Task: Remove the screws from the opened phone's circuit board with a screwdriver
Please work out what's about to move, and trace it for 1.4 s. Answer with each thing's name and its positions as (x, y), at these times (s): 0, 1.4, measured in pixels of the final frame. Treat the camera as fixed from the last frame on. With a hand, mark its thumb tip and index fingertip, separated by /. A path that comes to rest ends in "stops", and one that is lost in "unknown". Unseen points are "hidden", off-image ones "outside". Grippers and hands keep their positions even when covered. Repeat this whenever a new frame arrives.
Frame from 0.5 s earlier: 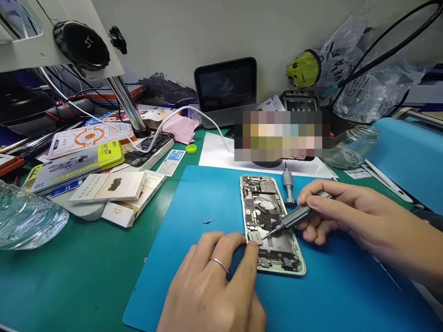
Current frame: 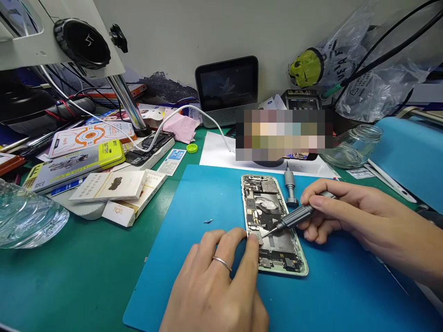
left hand: (232, 256)/(256, 233) (224, 262)/(257, 244)

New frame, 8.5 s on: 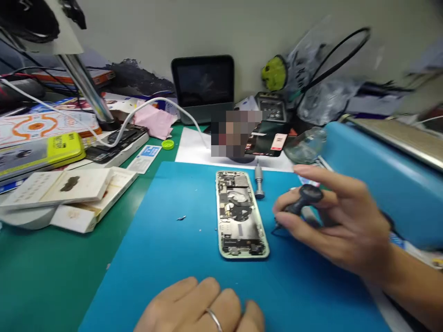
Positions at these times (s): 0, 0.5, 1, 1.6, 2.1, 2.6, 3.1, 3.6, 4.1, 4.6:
dark gray precision screwdriver: (298, 204) (318, 232) (279, 255) (319, 217) (328, 235) (324, 245) (318, 250) (315, 251) (309, 247) (306, 242)
right hand: (281, 210)/(298, 162) (282, 229)/(320, 179) (272, 261)/(248, 237) (276, 253)/(276, 196) (325, 239)/(334, 203) (298, 238)/(331, 209) (289, 245)/(331, 220) (291, 253)/(318, 216) (285, 251)/(312, 215) (284, 251)/(303, 204)

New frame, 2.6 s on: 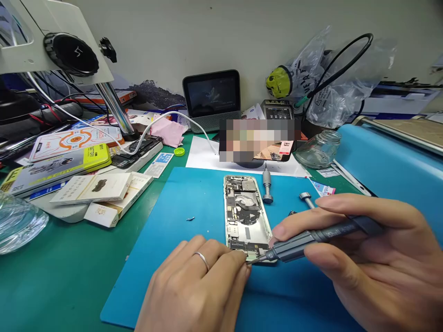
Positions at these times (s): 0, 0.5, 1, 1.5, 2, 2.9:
dark gray precision screwdriver: (315, 240) (313, 247) (311, 249) (303, 244) (301, 239) (298, 238)
left hand: (231, 256)/(243, 259) (233, 258)/(244, 265) (234, 259)/(243, 268) (235, 259)/(242, 273) (231, 259)/(239, 270) (241, 260)/(242, 248)
right hand: (294, 236)/(318, 204) (288, 245)/(320, 215) (291, 254)/(311, 214) (284, 250)/(303, 211) (285, 251)/(290, 200) (278, 259)/(292, 194)

